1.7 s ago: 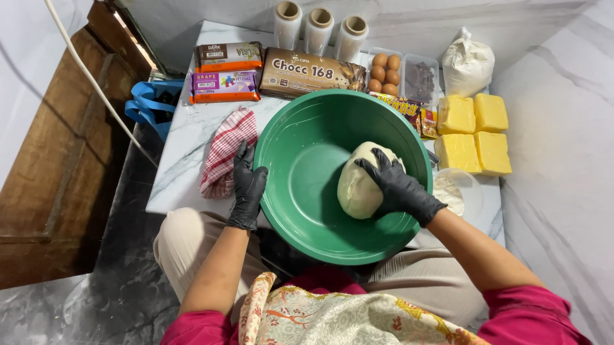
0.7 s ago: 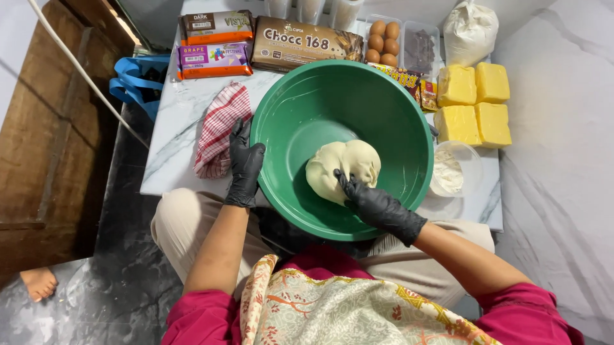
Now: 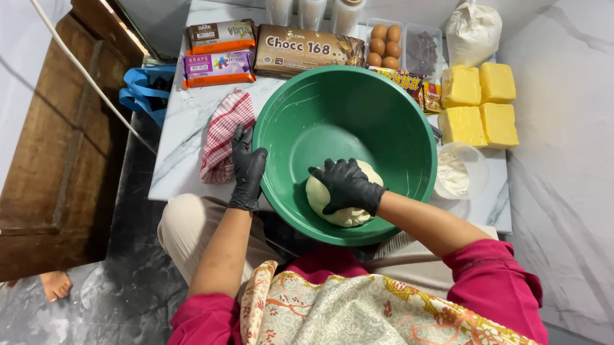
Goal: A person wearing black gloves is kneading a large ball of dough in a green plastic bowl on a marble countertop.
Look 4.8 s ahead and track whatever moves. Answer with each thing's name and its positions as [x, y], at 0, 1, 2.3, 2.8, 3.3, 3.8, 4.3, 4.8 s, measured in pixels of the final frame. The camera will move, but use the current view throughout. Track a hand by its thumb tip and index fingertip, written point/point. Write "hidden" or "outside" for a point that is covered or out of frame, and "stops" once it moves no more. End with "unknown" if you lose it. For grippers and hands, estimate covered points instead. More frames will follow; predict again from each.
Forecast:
ball of pale dough: [344, 194] [326, 169] [362, 174] [338, 154] [325, 163] [355, 150] stops
right hand: [327, 209]/[311, 169] [309, 194]/[301, 170] [378, 169]/[396, 157] [322, 175]/[305, 140] [309, 186]/[302, 157] [356, 138]/[362, 129] [348, 129]/[366, 127] [369, 109]/[376, 122]

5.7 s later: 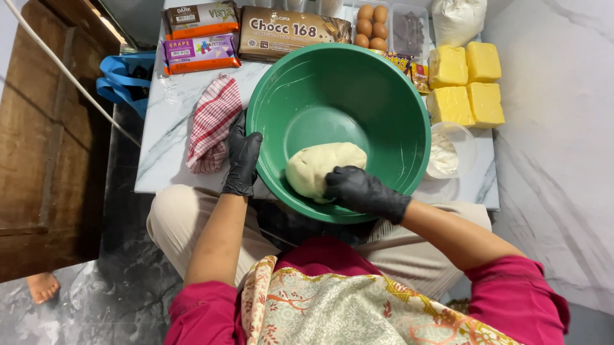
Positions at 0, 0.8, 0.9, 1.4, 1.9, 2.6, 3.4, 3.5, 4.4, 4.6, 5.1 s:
ball of pale dough: [324, 170] [322, 187] [319, 188] [329, 149] [334, 151] [337, 137] [332, 146] [332, 146] [322, 164] [331, 165] [336, 140]
left hand: [259, 136]/[251, 119] [264, 135]/[254, 105] [265, 134]/[258, 102] [262, 131]/[258, 100] [262, 132]/[258, 101] [261, 128]/[257, 94] [265, 129]/[261, 101] [265, 127]/[261, 101] [261, 127]/[259, 99] [262, 129]/[261, 97] [264, 133]/[245, 101]
right hand: [329, 200]/[333, 196] [314, 180]/[314, 155] [313, 184]/[315, 163] [358, 137]/[350, 124] [290, 144]/[298, 140] [305, 135]/[309, 117] [355, 117]/[352, 115] [366, 113]/[368, 121] [307, 190]/[315, 183] [337, 182]/[341, 179] [347, 121]/[347, 121]

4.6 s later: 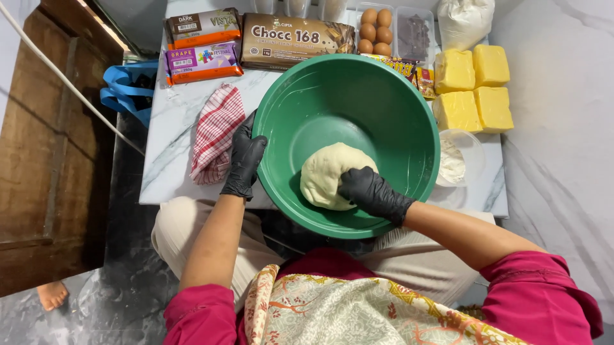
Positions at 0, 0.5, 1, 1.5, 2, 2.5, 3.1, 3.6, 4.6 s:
ball of pale dough: [336, 175] [341, 151] [331, 157] [356, 180] [334, 149] [335, 149] [306, 160] [326, 138] [319, 158]
left hand: [266, 142]/[264, 110] [268, 147]/[249, 115] [266, 151]/[257, 127] [270, 141]/[263, 126] [266, 143]/[263, 127] [269, 144]/[260, 127] [268, 147]/[255, 127] [268, 151]/[254, 122] [261, 137]/[255, 109]
right hand: [342, 194]/[346, 191] [352, 133]/[352, 132] [297, 129]/[307, 132] [354, 203]/[360, 189] [312, 130]/[319, 125] [375, 130]/[375, 127] [279, 177]/[283, 164] [341, 116]/[345, 119] [274, 139]/[289, 137]

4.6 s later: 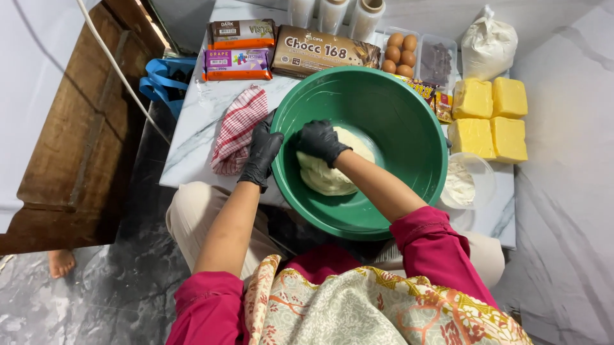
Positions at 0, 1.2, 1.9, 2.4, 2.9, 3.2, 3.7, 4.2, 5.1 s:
ball of pale dough: [335, 162] [351, 170] [364, 181] [355, 134] [343, 141] [338, 160] [340, 155] [343, 165] [336, 182]
right hand: [295, 139]/[308, 140] [342, 134]/[351, 135] [357, 171]/[368, 152] [371, 123]/[368, 122] [332, 107]/[337, 113] [309, 179]/[317, 180] [312, 155]/[315, 149] [322, 176]/[332, 172] [309, 181]/[324, 175]

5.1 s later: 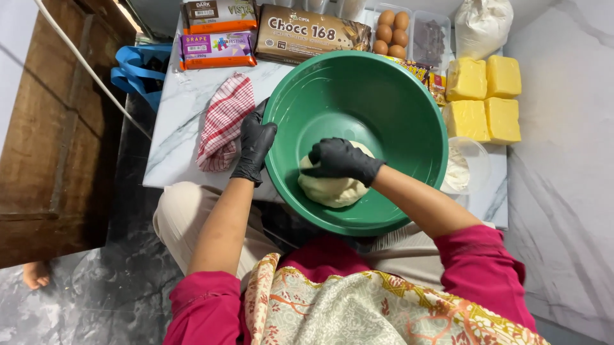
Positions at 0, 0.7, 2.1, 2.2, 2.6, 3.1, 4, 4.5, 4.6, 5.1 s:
ball of pale dough: [335, 175] [343, 152] [360, 177] [357, 179] [348, 183] [388, 161] [335, 170] [366, 145] [359, 144] [359, 144]
green plastic bowl: [355, 143] [356, 143] [355, 139] [356, 139] [359, 143] [361, 153] stops
left hand: [276, 128]/[276, 98] [279, 124]/[278, 96] [277, 124]/[276, 98] [278, 123]/[276, 97] [281, 121]/[278, 96] [286, 129]/[288, 99] [286, 130]/[288, 99] [286, 130]/[289, 99] [287, 130]/[289, 99] [291, 133]/[293, 101]
right hand: [305, 176]/[321, 168] [329, 110]/[341, 113] [361, 176]/[367, 173] [351, 166]/[358, 150] [318, 196]/[312, 164] [402, 140]/[408, 134] [315, 181]/[317, 180] [386, 129]/[385, 129] [398, 124]/[398, 128] [493, 137]/[492, 136]

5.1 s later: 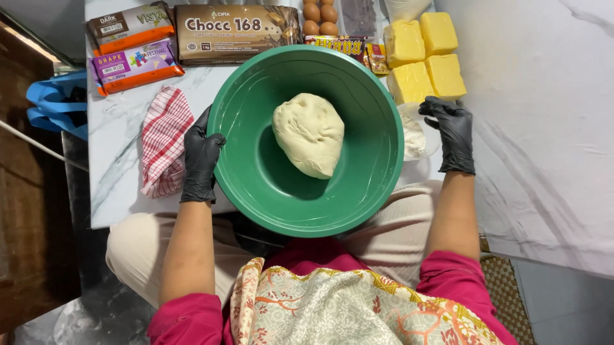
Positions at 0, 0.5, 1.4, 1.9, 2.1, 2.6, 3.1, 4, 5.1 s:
ball of pale dough: [309, 135] [309, 135] [309, 135] [309, 135] [309, 135] [287, 140] [282, 169] [298, 143] [299, 162]
left hand: [225, 141]/[220, 108] [219, 147]/[208, 132] [216, 147]/[205, 136] [216, 147]/[206, 136] [215, 145]/[204, 133] [214, 159]/[206, 151] [215, 149]/[205, 138] [216, 157]/[206, 136] [215, 152]/[208, 140]
right hand: [428, 100]/[427, 98] [408, 110]/[407, 113] [417, 119]/[421, 116] [306, 148]/[296, 139] [276, 135]/[267, 133] [280, 145]/[284, 101] [283, 188]/[284, 180] [307, 133]/[316, 119] [282, 193]/[283, 187]

